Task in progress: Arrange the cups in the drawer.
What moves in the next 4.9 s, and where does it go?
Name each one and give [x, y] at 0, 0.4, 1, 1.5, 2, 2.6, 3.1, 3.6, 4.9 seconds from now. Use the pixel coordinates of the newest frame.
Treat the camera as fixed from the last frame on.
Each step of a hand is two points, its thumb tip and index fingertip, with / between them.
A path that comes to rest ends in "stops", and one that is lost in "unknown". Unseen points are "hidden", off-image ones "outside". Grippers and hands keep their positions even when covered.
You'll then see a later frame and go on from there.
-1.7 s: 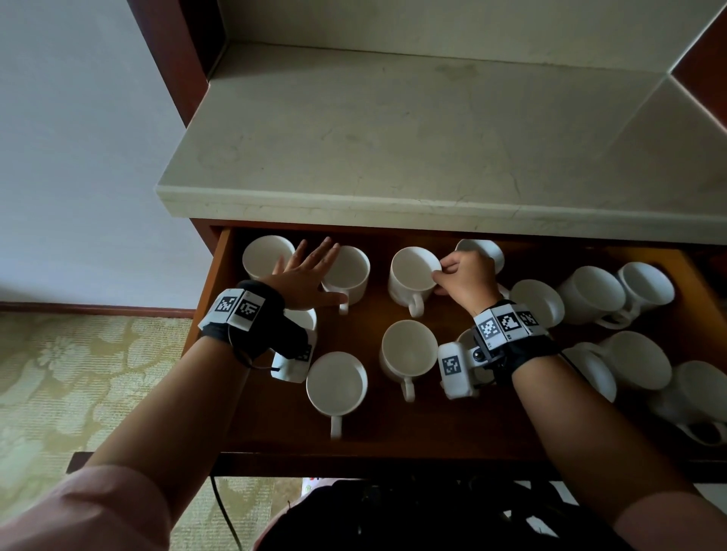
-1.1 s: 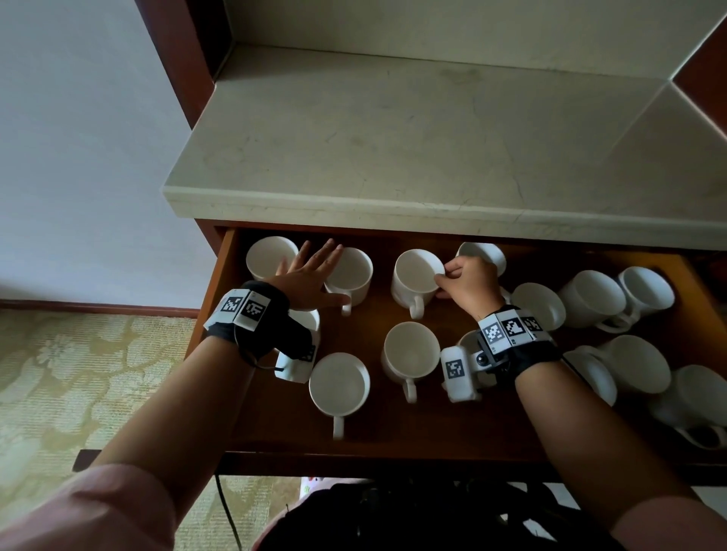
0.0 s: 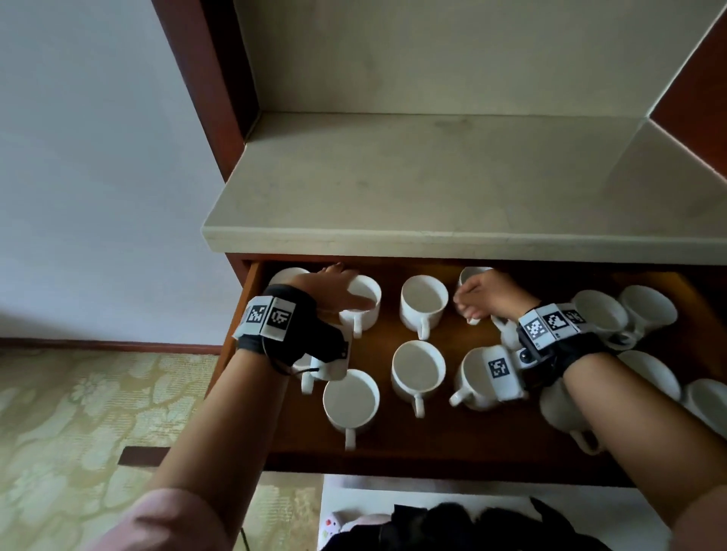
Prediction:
left hand: [373, 303]/[355, 269] [418, 318]/[398, 275] [410, 319]/[387, 276] [402, 323]/[383, 275] stops
right hand: [455, 300]/[458, 303] [482, 325]/[485, 326] [497, 364]/[479, 339] [494, 355]/[483, 349] [489, 350]/[478, 340] [478, 346]/[470, 343] [478, 346]/[468, 342] [485, 307]/[478, 285] [494, 308]/[482, 295]

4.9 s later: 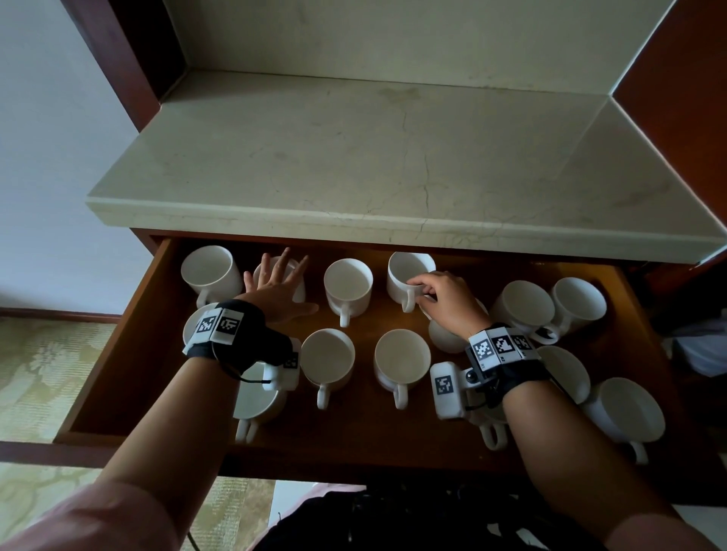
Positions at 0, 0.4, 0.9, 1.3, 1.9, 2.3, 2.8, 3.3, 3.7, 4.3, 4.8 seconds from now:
left hand: [319, 310]/[309, 257] [319, 310]/[309, 257] [319, 310]/[309, 258] [321, 308]/[309, 257] [321, 307]/[309, 257] [320, 308]/[309, 257] [320, 307]/[309, 257] [320, 307]/[309, 257] [321, 307]/[309, 257] [331, 295]/[312, 254] [346, 293]/[324, 255]
right hand: [419, 296]/[409, 282] [417, 295]/[410, 282] [428, 294]/[429, 271] [426, 310]/[464, 281] [436, 325]/[468, 293] [441, 323]/[455, 273] [438, 321]/[467, 286] [444, 329]/[458, 282] [444, 328]/[457, 281] [438, 310]/[456, 280] [447, 293]/[458, 276]

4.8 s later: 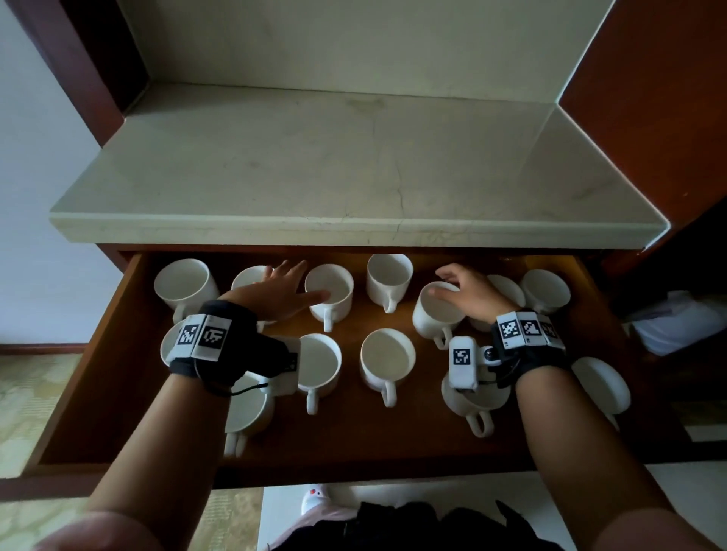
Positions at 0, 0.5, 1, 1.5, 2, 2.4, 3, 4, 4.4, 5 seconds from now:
left hand: [329, 296]/[304, 261] [392, 298]/[361, 256] [398, 314]/[368, 265] [392, 319]/[363, 269] [389, 319]/[362, 269] [390, 319]/[361, 269] [390, 316]/[347, 267] stops
right hand: [426, 290]/[435, 273] [468, 292]/[474, 272] [476, 340]/[472, 334] [463, 321]/[463, 309] [462, 320]/[462, 313] [464, 319]/[466, 309] [470, 357]/[463, 354] [476, 346]/[470, 344] [533, 369]/[517, 335] [525, 394]/[510, 340]

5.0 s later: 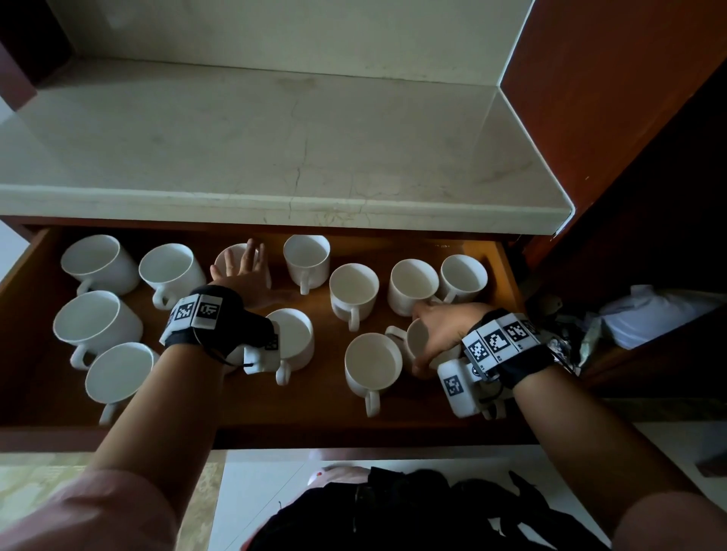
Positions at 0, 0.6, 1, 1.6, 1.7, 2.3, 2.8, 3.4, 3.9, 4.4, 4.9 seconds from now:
white mug: [427, 345] [432, 342] [442, 327] [434, 344] [433, 344] [434, 349] [437, 343] [429, 343] stops
right hand: [410, 375]/[415, 323] [416, 353]/[426, 321] [459, 348]/[420, 311] [465, 358]/[411, 325] [464, 359]/[407, 327] [454, 365]/[404, 330] [455, 330]/[449, 324] [432, 321]/[427, 312] [433, 323]/[427, 312] [429, 305]/[432, 304] [439, 299]/[442, 294]

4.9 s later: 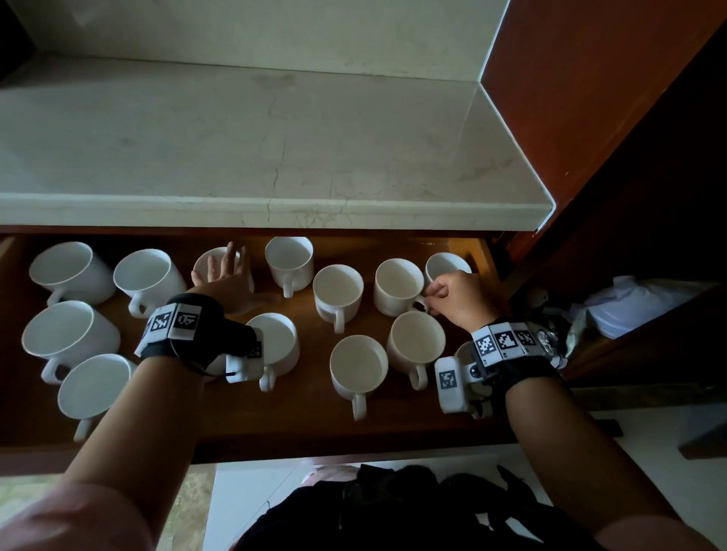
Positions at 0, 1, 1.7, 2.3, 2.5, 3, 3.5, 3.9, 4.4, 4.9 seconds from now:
white mug: [399, 286] [388, 278] stops
right hand: [424, 298]/[427, 293] [399, 295]/[407, 299] [389, 290]/[408, 253] [406, 273]/[405, 286] [404, 274]/[404, 286] [442, 267]/[462, 254] [423, 288]/[452, 263] [431, 296]/[447, 251] [430, 294]/[445, 249] [457, 263]/[455, 242]

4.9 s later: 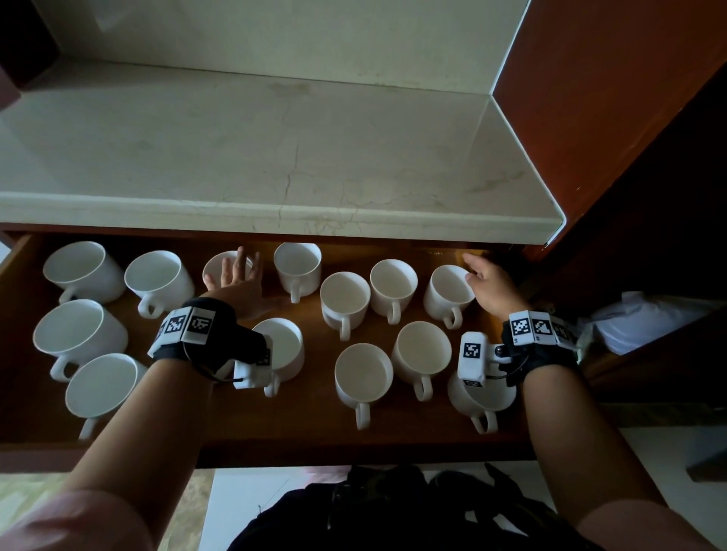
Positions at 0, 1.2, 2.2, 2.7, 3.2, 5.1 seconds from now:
left hand: [291, 302]/[259, 255] [309, 306]/[286, 259] [307, 307]/[283, 260] [306, 309]/[284, 260] [303, 303]/[282, 257] [436, 315]/[417, 266]
right hand: [465, 274]/[463, 253] [478, 358]/[462, 358] [474, 356]/[465, 361] [473, 352]/[460, 347] [441, 311]/[440, 314] [484, 368]/[467, 363]

